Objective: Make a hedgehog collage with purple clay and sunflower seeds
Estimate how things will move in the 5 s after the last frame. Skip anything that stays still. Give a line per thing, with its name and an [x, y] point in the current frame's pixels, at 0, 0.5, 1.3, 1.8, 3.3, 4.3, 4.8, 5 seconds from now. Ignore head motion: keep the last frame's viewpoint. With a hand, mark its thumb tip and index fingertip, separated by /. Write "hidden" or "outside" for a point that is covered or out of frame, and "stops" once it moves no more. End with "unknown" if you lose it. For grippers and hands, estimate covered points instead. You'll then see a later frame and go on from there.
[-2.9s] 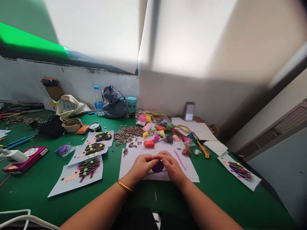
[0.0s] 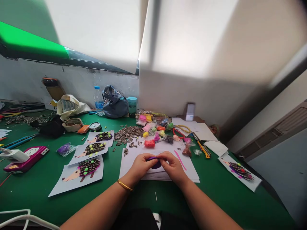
left hand: [160, 160]/[159, 160] [162, 162]/[160, 164] [160, 161]/[159, 159] [158, 159]/[158, 159] [157, 155]/[156, 158] [158, 160]/[160, 154] [157, 157]/[155, 153] [157, 155]/[157, 158]

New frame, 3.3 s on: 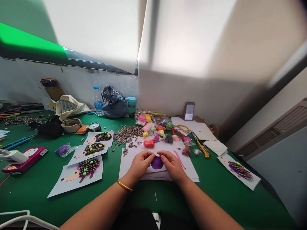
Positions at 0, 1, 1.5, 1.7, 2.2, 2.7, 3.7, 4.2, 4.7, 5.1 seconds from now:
flat purple clay piece: [157, 163] [158, 161] [156, 159] [157, 161] [157, 159] [158, 159] [157, 156] [156, 158] [157, 155] [156, 156]
left hand: [157, 155]/[156, 157] [158, 160]/[160, 154] [157, 157]/[155, 152] [157, 155]/[157, 158] [159, 159]/[156, 158] [160, 161]/[157, 158] [157, 159]/[154, 148] [157, 157]/[155, 153] [149, 149]/[151, 147] [150, 158]/[152, 152]

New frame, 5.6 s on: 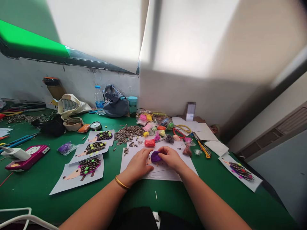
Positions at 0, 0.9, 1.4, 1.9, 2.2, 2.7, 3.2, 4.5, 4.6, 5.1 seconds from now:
left hand: [150, 166]/[154, 151] [154, 168]/[159, 160] [153, 169]/[159, 159] [154, 168]/[159, 161] [154, 168]/[159, 162] [154, 168]/[160, 161] [149, 167]/[156, 151] [154, 173]/[158, 160] [154, 173]/[158, 160] [154, 172]/[157, 156]
right hand: [159, 155]/[158, 153] [167, 152]/[163, 149] [162, 155]/[158, 147] [162, 154]/[158, 147] [168, 152]/[163, 149] [165, 161]/[159, 154] [170, 158]/[164, 148] [164, 164]/[158, 157] [164, 164]/[157, 157] [162, 162]/[156, 156]

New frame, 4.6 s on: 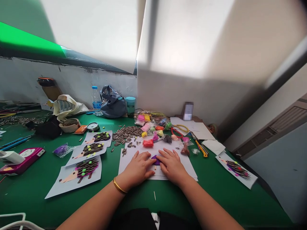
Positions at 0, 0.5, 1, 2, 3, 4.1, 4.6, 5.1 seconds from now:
left hand: [152, 173]/[157, 160] [152, 172]/[155, 156] [152, 171]/[153, 152] stops
right hand: [162, 164]/[156, 157] [160, 163]/[154, 156] [157, 165]/[152, 158] [157, 168]/[151, 165] [160, 167]/[154, 166] [161, 167]/[154, 164] [161, 168]/[154, 166] [163, 166]/[157, 164]

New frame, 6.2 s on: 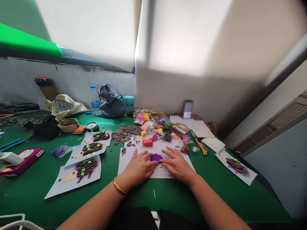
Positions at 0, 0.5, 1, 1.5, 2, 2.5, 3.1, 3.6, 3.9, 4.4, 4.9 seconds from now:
white card with seedless hedgehog: [157, 166] [157, 166] [157, 166] [157, 166] [157, 166] [157, 166] [157, 166] [156, 162] [155, 160] [156, 160] [155, 165]
left hand: [152, 171]/[159, 164] [151, 171]/[157, 160] [151, 171]/[157, 161] [151, 170]/[157, 161] [151, 170]/[155, 153] [153, 169]/[155, 157] [152, 169]/[155, 154] [155, 156]/[155, 149] [154, 152]/[154, 155] [156, 154]/[153, 158] [157, 155]/[156, 159]
right hand: [167, 165]/[159, 162] [167, 163]/[160, 162] [168, 162]/[161, 162] [167, 160]/[161, 155] [169, 157]/[165, 153] [165, 162]/[159, 156] [169, 157]/[166, 155] [166, 150]/[164, 150] [164, 153]/[162, 144] [162, 156]/[161, 144] [160, 157]/[158, 148]

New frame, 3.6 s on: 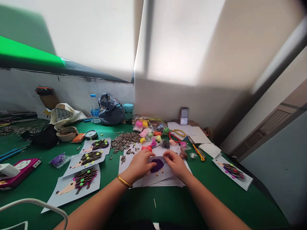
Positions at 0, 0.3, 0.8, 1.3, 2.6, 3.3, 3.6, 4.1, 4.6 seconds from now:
left hand: [155, 163]/[155, 156] [154, 159]/[153, 162] [156, 161]/[153, 165] [156, 162]/[155, 166] [156, 163]/[154, 167] [155, 164]/[156, 160] [164, 194]/[168, 183] [167, 203]/[169, 189] [168, 202]/[170, 190]
right hand: [165, 157]/[163, 157] [163, 160]/[161, 151] [162, 163]/[161, 150] [160, 164]/[158, 155] [159, 163]/[158, 164] [168, 160]/[166, 152] [169, 166]/[164, 162] [166, 171]/[160, 168] [164, 172]/[158, 169]

